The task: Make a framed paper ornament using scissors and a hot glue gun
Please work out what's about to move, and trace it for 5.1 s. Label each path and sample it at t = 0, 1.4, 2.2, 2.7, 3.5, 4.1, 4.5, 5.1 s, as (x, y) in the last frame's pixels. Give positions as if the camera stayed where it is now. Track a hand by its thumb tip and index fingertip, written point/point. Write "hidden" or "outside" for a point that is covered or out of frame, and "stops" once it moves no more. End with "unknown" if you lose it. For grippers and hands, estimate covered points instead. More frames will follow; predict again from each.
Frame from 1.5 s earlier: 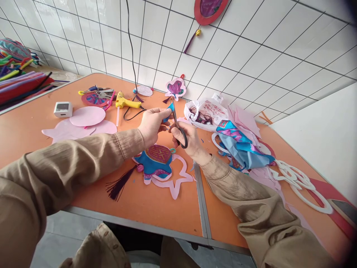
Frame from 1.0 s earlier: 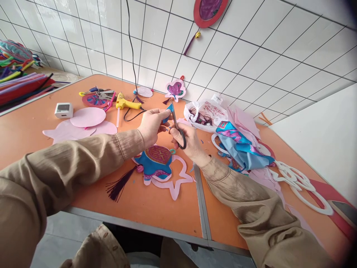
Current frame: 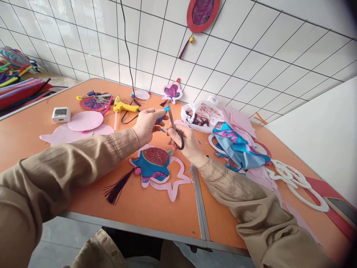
black-handled scissors: (174, 128) (188, 118) (191, 118) (186, 119) (181, 123) (177, 125) stops
small blue fabric piece: (165, 112) (168, 113) (171, 120) (170, 117) (167, 113) (167, 117) (166, 118) (164, 117)
left hand: (166, 111)/(165, 115) (170, 114)/(165, 114) (176, 126)/(172, 126) (174, 120)/(169, 125) (172, 118)/(165, 120) (169, 120)/(165, 122) (168, 121)/(165, 122) (165, 121)/(162, 123)
right hand: (167, 128)/(171, 137) (173, 121)/(177, 116) (175, 119)/(179, 116) (172, 121)/(175, 119) (182, 122)/(169, 133) (176, 126)/(169, 136) (174, 126)/(170, 138) (172, 127)/(172, 139)

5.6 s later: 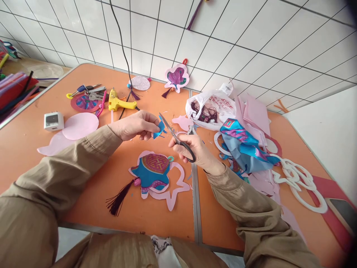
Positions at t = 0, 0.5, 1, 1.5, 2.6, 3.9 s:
black-handled scissors: (177, 138) (177, 138) (176, 137) (175, 137) (185, 131) (177, 141)
small blue fabric piece: (160, 129) (165, 125) (165, 126) (164, 124) (169, 135) (164, 136)
left hand: (162, 133)/(158, 135) (171, 129)/(163, 132) (167, 129)/(162, 133) (165, 127)/(161, 131) (175, 135)/(166, 141) (169, 136)/(163, 139)
right hand: (171, 146)/(171, 148) (176, 144)/(169, 147) (171, 144)/(171, 149) (171, 144)/(171, 149) (171, 138)/(174, 133) (175, 151)/(170, 151)

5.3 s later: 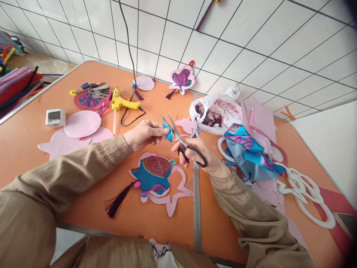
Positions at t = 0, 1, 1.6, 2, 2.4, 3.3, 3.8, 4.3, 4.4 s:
black-handled scissors: (182, 142) (180, 143) (179, 144) (183, 136) (193, 132) (195, 139) (193, 149) (185, 153) (185, 152)
small blue fabric piece: (168, 132) (166, 132) (165, 132) (168, 133) (171, 135) (169, 133) (165, 114) (175, 126) (168, 137)
left hand: (176, 134)/(167, 137) (170, 130)/(164, 134) (172, 132)/(164, 135) (175, 131)/(166, 135) (177, 133)/(168, 139) (169, 127)/(165, 134) (159, 108)/(160, 114) (168, 119)/(166, 127) (165, 134)/(163, 141)
right hand: (185, 152)/(174, 152) (177, 153)/(173, 152) (176, 154)/(174, 154) (173, 146)/(174, 142) (177, 140)/(179, 130) (189, 147)/(180, 138) (184, 155)/(189, 147) (189, 162)/(184, 149) (191, 160)/(184, 149)

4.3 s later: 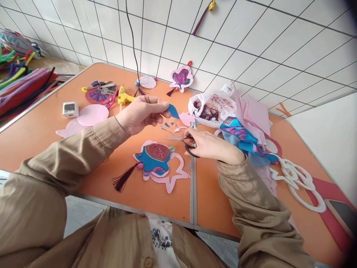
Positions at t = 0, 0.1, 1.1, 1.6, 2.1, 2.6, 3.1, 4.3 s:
small blue fabric piece: (173, 111) (167, 121) (150, 133) (154, 139) (156, 145) (153, 140) (151, 142) (151, 144)
left hand: (168, 106)/(165, 111) (165, 119)/(163, 123) (149, 134)/(148, 136) (152, 140)/(149, 142) (154, 144)/(152, 145) (149, 140)/(148, 143) (149, 141)/(147, 146) (147, 144)/(146, 147)

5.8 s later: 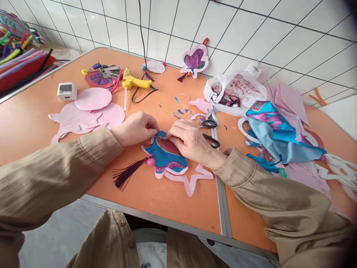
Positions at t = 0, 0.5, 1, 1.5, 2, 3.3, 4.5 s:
left hand: (154, 132)/(156, 137) (155, 133)/(156, 137) (152, 133)/(158, 136) (151, 136)/(158, 139) (154, 137)/(156, 140) (158, 134)/(157, 133) (166, 134)/(159, 134)
right hand: (169, 134)/(168, 141) (169, 135)/(168, 141) (168, 136)/(167, 141) (168, 136)/(166, 143) (174, 131)/(165, 132) (168, 134)/(165, 132) (172, 132)/(171, 128)

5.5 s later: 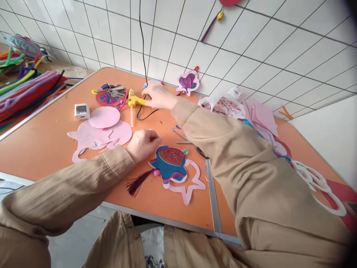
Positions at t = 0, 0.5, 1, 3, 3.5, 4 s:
yellow hot glue gun: (136, 100) (136, 94) (178, 66) hidden (188, 148) (189, 149)
left hand: (161, 139)/(157, 146) (158, 128)/(155, 143) (166, 149)/(160, 156) (161, 153)/(160, 158) stops
right hand: (144, 100)/(147, 97) (149, 99)/(140, 88) (170, 81)/(173, 75) unknown

